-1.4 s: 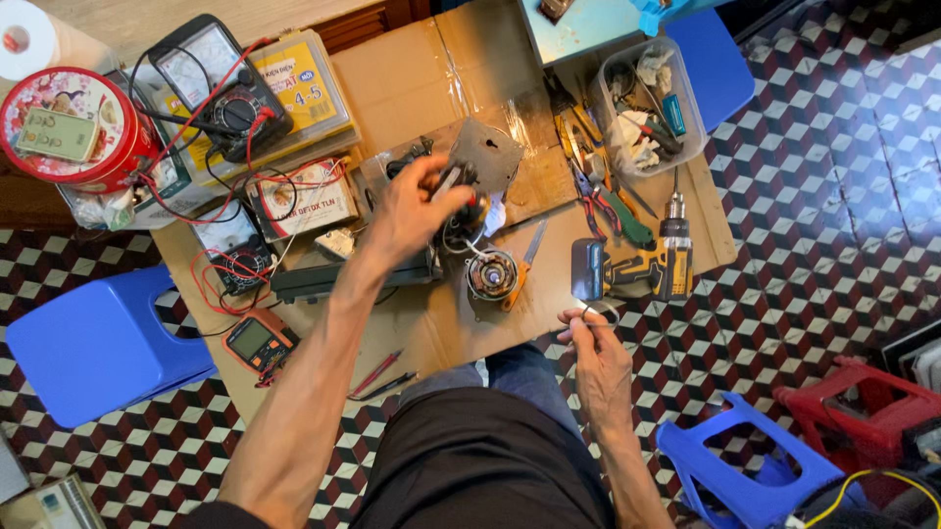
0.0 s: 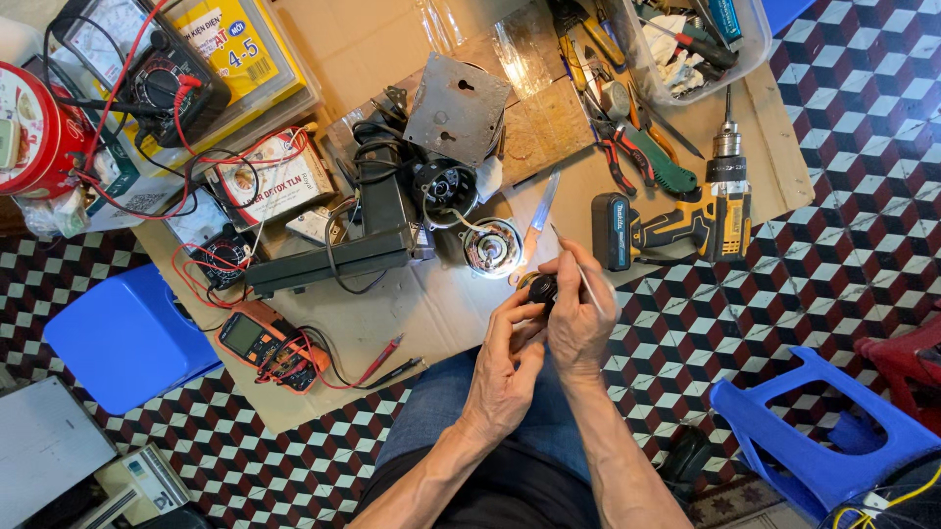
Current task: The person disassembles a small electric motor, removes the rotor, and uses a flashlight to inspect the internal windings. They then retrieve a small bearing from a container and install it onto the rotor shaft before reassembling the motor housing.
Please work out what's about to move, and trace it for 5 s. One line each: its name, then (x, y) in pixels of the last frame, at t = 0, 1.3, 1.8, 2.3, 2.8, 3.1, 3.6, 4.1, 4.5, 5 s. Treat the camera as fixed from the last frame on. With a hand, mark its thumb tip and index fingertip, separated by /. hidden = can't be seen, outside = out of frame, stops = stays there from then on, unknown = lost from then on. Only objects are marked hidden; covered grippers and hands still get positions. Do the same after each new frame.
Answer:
black headlamp flashlight with gold ring: (543, 291) (520, 319) (516, 313) (515, 307) (512, 306) (513, 304) (528, 280) (525, 267) (522, 266) (517, 268)
thin bent metal wire: (582, 272) (572, 296) (569, 291) (567, 284) (549, 276) (547, 275) (585, 279) (578, 265) (571, 263) (562, 264)
left hand: (537, 348)/(536, 308) (525, 269)/(465, 219) (527, 266)/(469, 220) (524, 267)/(468, 225) (517, 268)/(465, 223) (518, 265)/(468, 223) (522, 268)/(469, 226) (527, 277)/(467, 228) stops
right hand: (565, 259)/(558, 245) (537, 276)/(535, 267) (533, 272)/(529, 263) (531, 263)/(531, 254) (519, 263)/(518, 248) (520, 263)/(518, 249) (553, 252)/(547, 239) (548, 239)/(543, 224) (540, 237)/(537, 221) (533, 238)/(527, 225)

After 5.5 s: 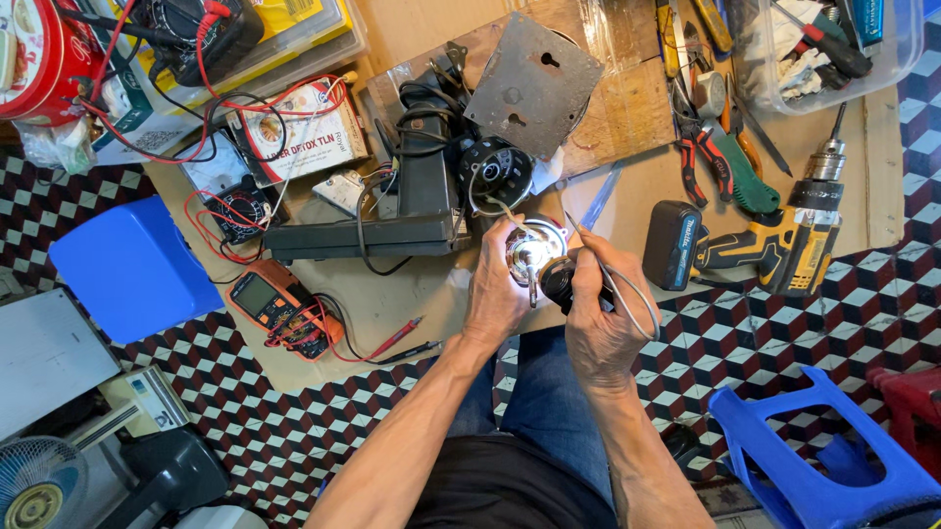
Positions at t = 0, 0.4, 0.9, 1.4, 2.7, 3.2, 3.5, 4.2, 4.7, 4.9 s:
black headlamp flashlight with gold ring: (565, 282) (567, 277) (568, 279) (563, 285) (567, 308) (559, 309) (560, 306) (560, 307) (567, 296) (567, 301)
thin bent metal wire: (620, 287) (628, 276) (629, 287) (615, 279) (615, 275) (600, 281) (600, 273) (604, 273) (587, 275) (597, 280)
left hand: (542, 263)/(513, 215) (547, 267)/(513, 216) (557, 282)/(515, 220) (550, 270)/(518, 217) (554, 272)/(517, 218) (549, 274)/(517, 219) stops
right hand: (589, 253)/(587, 237) (600, 245)/(596, 230) (599, 249)/(596, 233) (587, 248)/(584, 236) (579, 261)/(581, 255) (568, 265)/(571, 258) (571, 262)/(573, 255) (570, 263)/(573, 258) (561, 264)/(566, 256) (564, 271)/(569, 260)

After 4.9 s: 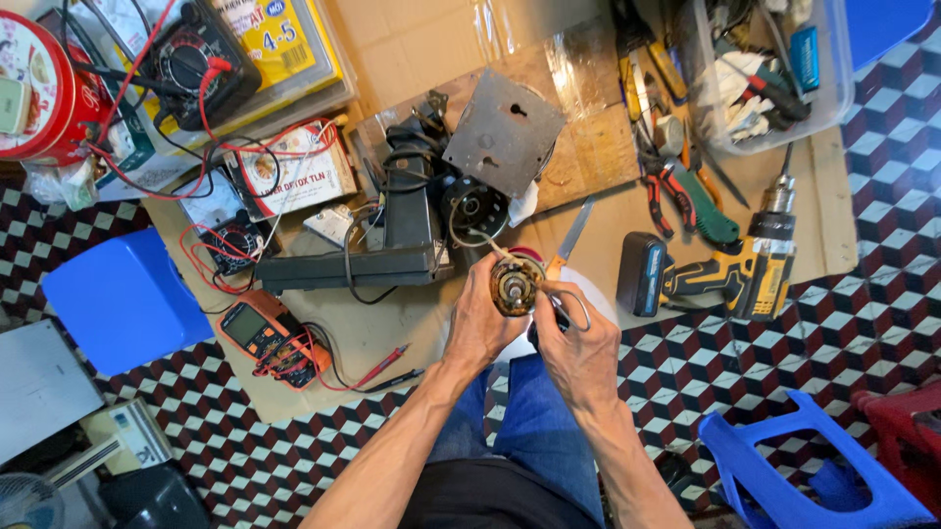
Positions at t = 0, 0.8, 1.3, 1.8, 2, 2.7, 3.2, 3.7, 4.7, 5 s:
black headlamp flashlight with gold ring: (544, 326) (613, 191) (642, 247) (568, 234) (582, 261) (591, 286) (582, 294) (577, 293) (591, 274) (588, 275)
thin bent metal wire: (569, 306) (600, 120) (578, 132) stops
left hand: (526, 296)/(497, 250) (543, 319)/(494, 261) (557, 310)/(499, 263) (559, 297)/(498, 261) (556, 287)/(489, 258) (561, 283)/(487, 258) (567, 282)/(490, 258) (564, 283)/(495, 257) (571, 289)/(496, 256) (570, 288)/(497, 256)
right hand: (541, 298)/(545, 288) (590, 134)/(589, 148) (652, 218)/(619, 204) (557, 260)/(560, 175) (572, 285)/(570, 211) (584, 308)/(580, 231) (575, 316)/(573, 241) (570, 319)/(567, 244) (580, 298)/(576, 225) (581, 298)/(576, 221)

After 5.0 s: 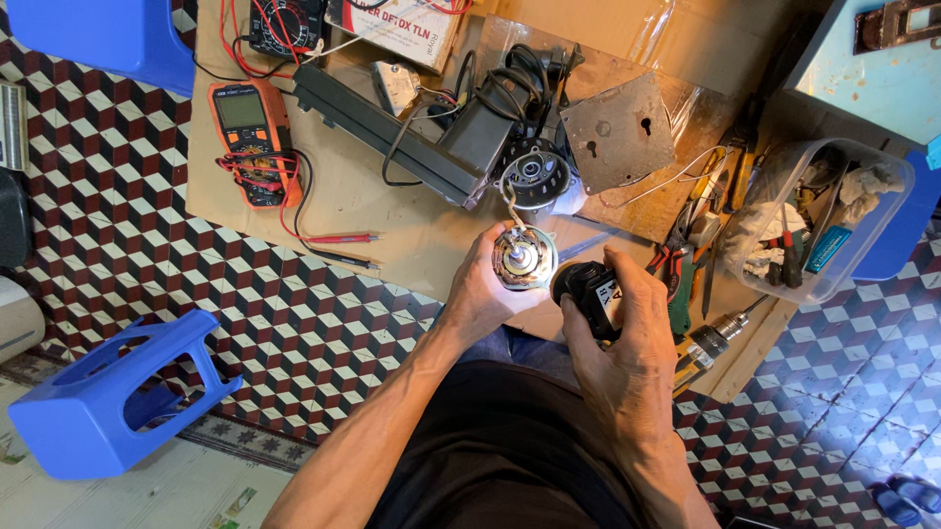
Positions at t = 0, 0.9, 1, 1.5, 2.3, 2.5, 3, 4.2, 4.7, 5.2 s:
black headlamp flashlight with gold ring: (588, 295) (633, 141) (630, 140) (640, 142) (624, 133) (635, 137) stops
left hand: (548, 291)/(508, 224) (552, 285)/(504, 219) (552, 286)/(504, 219) (556, 290)/(509, 227) (559, 291)/(518, 231) (562, 293)/(522, 233) (548, 303)/(532, 231) (509, 222)/(517, 208) (516, 230)/(517, 222) (515, 263)/(520, 241)
right hand: (568, 308)/(615, 250) (615, 162)/(654, 77) (615, 163)/(663, 75) (635, 238)/(695, 197) (657, 119)/(668, 103) (697, 133)/(707, 115) (576, 247)/(529, 240) (573, 243)/(535, 236) (569, 248)/(536, 238) (567, 250)/(534, 239)

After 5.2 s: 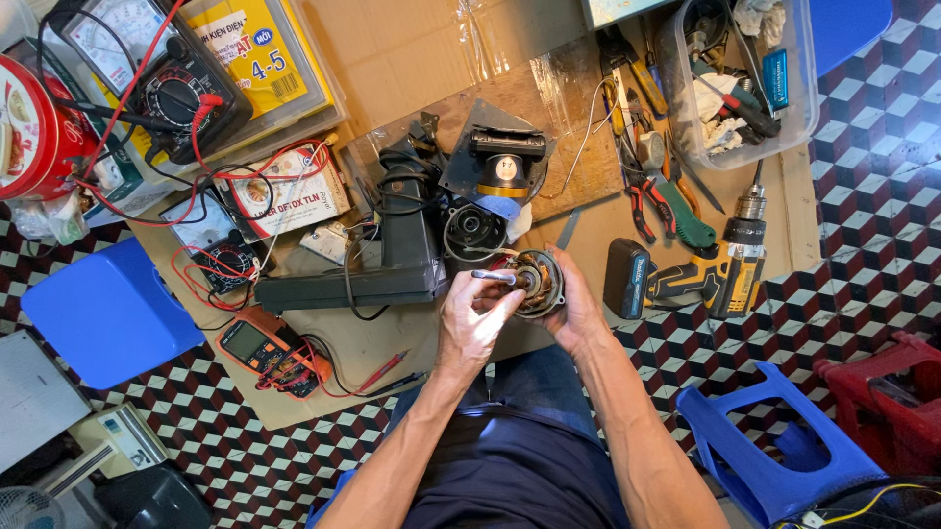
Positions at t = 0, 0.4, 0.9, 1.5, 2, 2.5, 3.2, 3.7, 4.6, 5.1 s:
small electric motor with shaft and copper windings: (534, 282) (529, 284) (529, 284) (529, 286) (527, 285) (524, 285) (518, 284) (517, 285) (509, 281) (504, 280)
left hand: (518, 295)/(509, 273) (514, 295)/(507, 280) (478, 297)/(469, 269) (484, 292)/(482, 284) (475, 296)/(475, 288) (463, 293)/(463, 288) (445, 292)/(447, 288) (450, 296)/(449, 291) (426, 292)/(428, 290) (401, 309)/(412, 302)
right hand: (557, 244)/(525, 256) (553, 245)/(531, 248) (551, 245)/(527, 252) (552, 247)/(536, 249) (548, 248)/(529, 253) (546, 247)/(526, 255) (540, 247)/(515, 262) (538, 248)/(514, 262) (533, 245)/(510, 253) (505, 276)/(533, 255)

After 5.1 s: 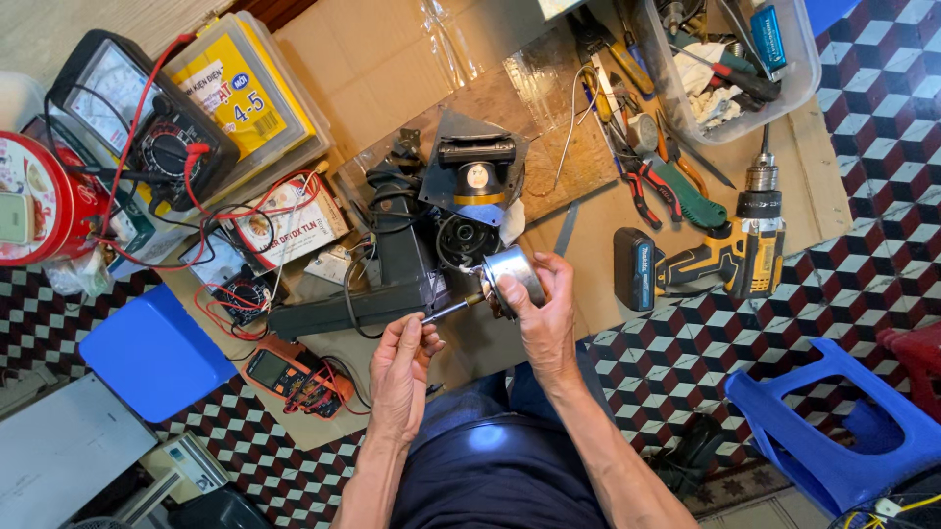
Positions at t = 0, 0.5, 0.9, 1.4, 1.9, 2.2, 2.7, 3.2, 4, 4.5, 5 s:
left hand: (410, 323)/(420, 315) (418, 343)/(430, 335) (444, 343)/(444, 330) (448, 336)/(446, 324) (443, 331)/(441, 322) (436, 330)/(438, 322) (419, 326)/(426, 321) (421, 326)/(428, 322) (420, 331)/(427, 326) (422, 330)/(427, 324) (436, 331)/(437, 322)
right hand: (506, 280)/(535, 255) (488, 294)/(528, 273) (537, 273)/(544, 265) (548, 268)/(541, 270) (545, 265)/(540, 267) (548, 263)/(540, 268) (533, 271)/(538, 265) (532, 273)/(542, 264) (529, 276)/(538, 265) (529, 274)/(536, 263) (532, 271)/(531, 262)

